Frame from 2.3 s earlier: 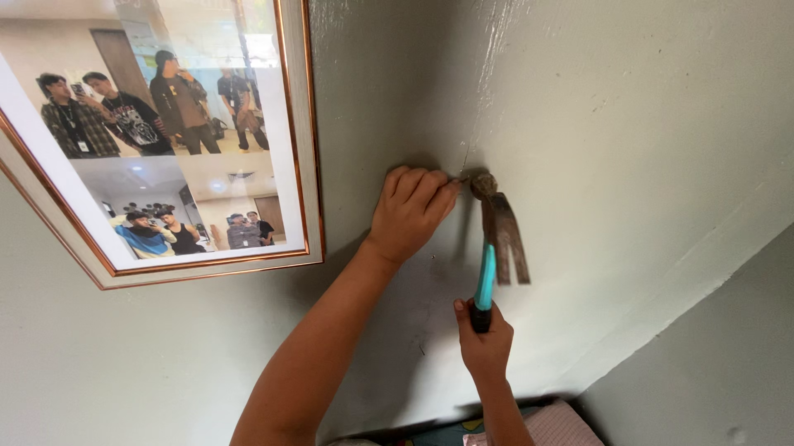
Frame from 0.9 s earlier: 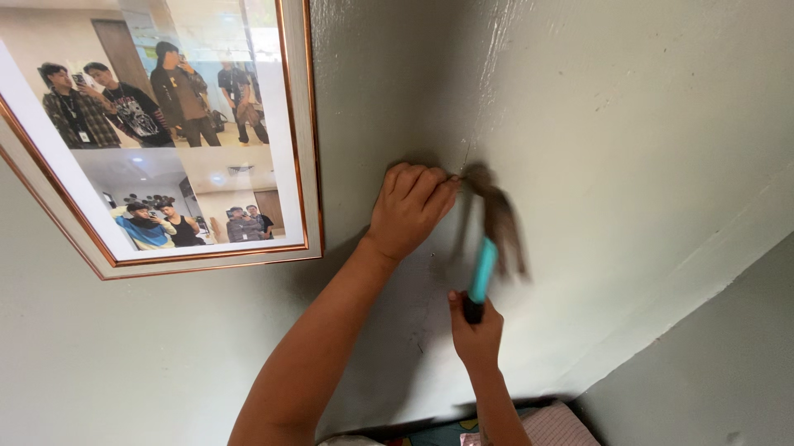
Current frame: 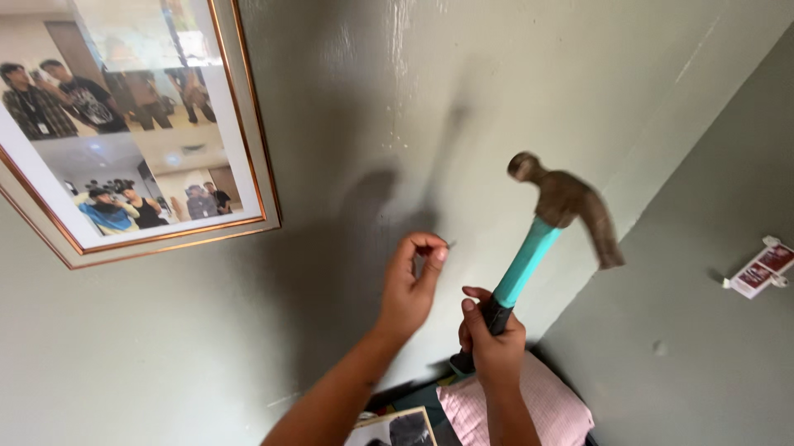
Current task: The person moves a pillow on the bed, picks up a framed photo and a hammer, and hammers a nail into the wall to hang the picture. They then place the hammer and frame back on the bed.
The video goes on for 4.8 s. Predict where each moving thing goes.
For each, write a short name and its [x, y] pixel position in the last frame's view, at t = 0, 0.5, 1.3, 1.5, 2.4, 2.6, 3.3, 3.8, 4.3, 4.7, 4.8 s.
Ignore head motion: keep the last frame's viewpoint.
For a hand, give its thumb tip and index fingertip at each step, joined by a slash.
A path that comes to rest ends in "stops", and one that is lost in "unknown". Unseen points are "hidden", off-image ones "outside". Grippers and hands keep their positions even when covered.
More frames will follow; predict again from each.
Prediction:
claw hammer with teal handle: [533, 248] [630, 289] [581, 261] [573, 256] [515, 251] [495, 243] [434, 208] [452, 204] [437, 208] stops
small metal nail: [449, 245] [497, 344] [477, 345] [474, 339] [407, 149] [409, 135] [401, 134] stops
left hand: [444, 251]/[443, 246] [494, 355]/[490, 339] [471, 345]/[470, 338] [465, 340]/[464, 335] [402, 152]/[396, 148] [400, 141]/[399, 139] [395, 142]/[399, 135] [398, 142]/[399, 136] [391, 140]/[396, 135] stops
right hand: [466, 302]/[466, 293] [507, 346]/[504, 342] [497, 344]/[486, 345] [489, 339]/[482, 339] [449, 316]/[447, 309] [439, 309]/[439, 305] [401, 260]/[402, 261] [407, 255]/[408, 255] stops

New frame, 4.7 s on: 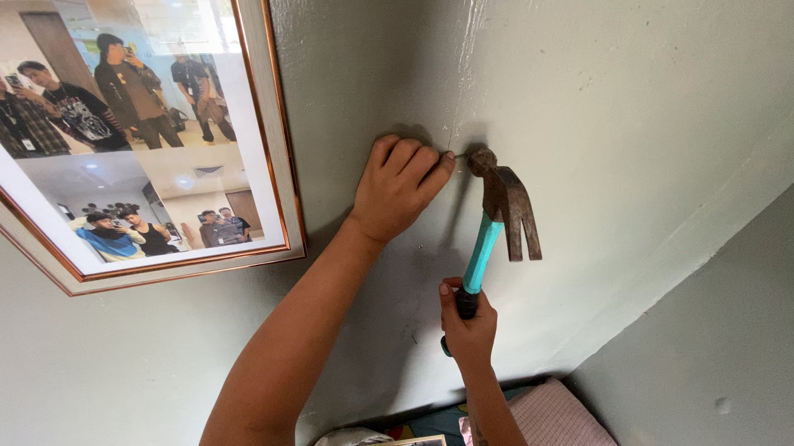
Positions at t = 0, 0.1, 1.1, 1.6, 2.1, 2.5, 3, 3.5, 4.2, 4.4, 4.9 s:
claw hammer with teal handle: [486, 238] [481, 236] [476, 235] [499, 244] [505, 242] [490, 245] [482, 234] [482, 231] [489, 233] [488, 233] [495, 242]

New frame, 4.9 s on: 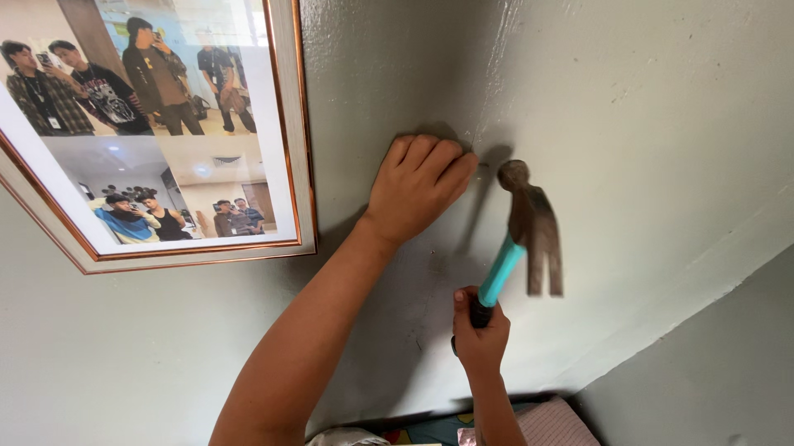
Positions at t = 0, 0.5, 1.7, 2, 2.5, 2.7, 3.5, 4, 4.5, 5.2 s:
claw hammer with teal handle: [510, 253] [515, 254] [498, 252] [493, 249] [504, 244] [497, 245] [490, 248] [549, 315] [646, 412] outside
small metal nail: [483, 165] [483, 163] [477, 166] [474, 168] [476, 162] [475, 166] [473, 169] [475, 169] [515, 248] outside
left hand: [466, 163]/[468, 157] [468, 164]/[467, 157] [464, 171]/[465, 163] [461, 172]/[458, 170] [459, 169]/[455, 170] [461, 169]/[455, 172] [464, 171]/[458, 172] [462, 169]/[455, 169] [501, 246]/[496, 243] outside
right hand: [456, 293]/[455, 296] [460, 298]/[459, 303] [452, 304]/[453, 313] [454, 296]/[457, 305] [459, 294]/[463, 300] [454, 294]/[456, 301] [457, 294]/[461, 302] [491, 350]/[492, 358] [562, 442]/[559, 438] outside

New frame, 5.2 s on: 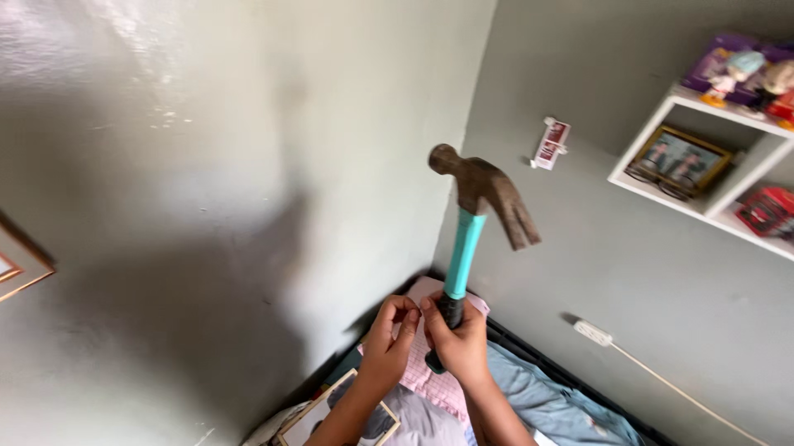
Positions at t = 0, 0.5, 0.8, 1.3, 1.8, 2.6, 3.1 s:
claw hammer with teal handle: [466, 243] [499, 263] [543, 254] [562, 251] [543, 247] [496, 192] [491, 156]
small metal nail: [418, 311] [447, 320] hidden hidden hidden [195, 165] hidden
left hand: [416, 314]/[416, 314] [444, 331]/[443, 302] [376, 318]/[374, 306] [312, 353]/[308, 345] [283, 295]/[285, 287] [200, 170]/[183, 155] [201, 145]/[199, 142]
right hand: [426, 302]/[427, 306] [461, 321]/[461, 322] [493, 314]/[489, 318] [514, 308]/[509, 314] [501, 295]/[492, 302] [470, 241]/[470, 252] [477, 206]/[481, 217]

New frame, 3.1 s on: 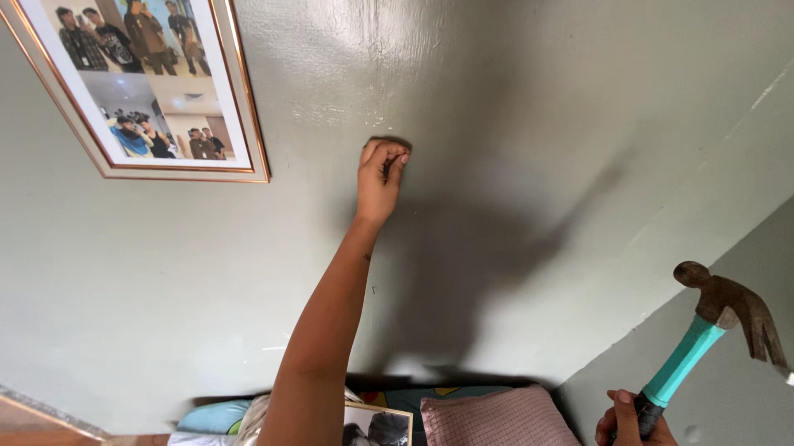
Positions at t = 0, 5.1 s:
claw hammer with teal handle: [689, 353] outside
left hand: [404, 156]/[405, 154] [528, 40]/[518, 37]
right hand: [621, 387]/[616, 401] outside

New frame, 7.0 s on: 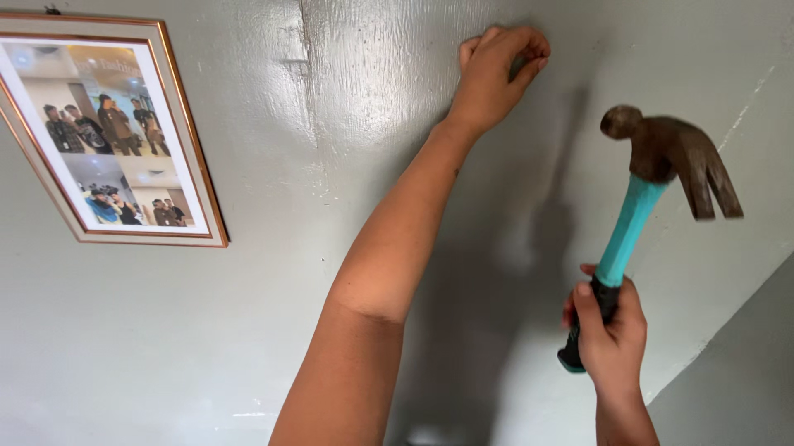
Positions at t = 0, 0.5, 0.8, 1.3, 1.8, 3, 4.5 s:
claw hammer with teal handle: [629, 227] [594, 174] [618, 154] [624, 147] [619, 121] [647, 143] [657, 152]
left hand: [543, 60]/[545, 56] [532, 47]/[533, 43] [548, 37]/[546, 35] [562, 35]/[559, 30] [567, 33]/[565, 22] [572, 37]/[571, 29] [573, 21]/[569, 23]
right hand: [581, 285]/[583, 272] [567, 236]/[587, 199] [582, 218]/[610, 177] [593, 210]/[621, 169] [587, 186]/[617, 142] [607, 206]/[639, 164] [618, 215]/[656, 167]

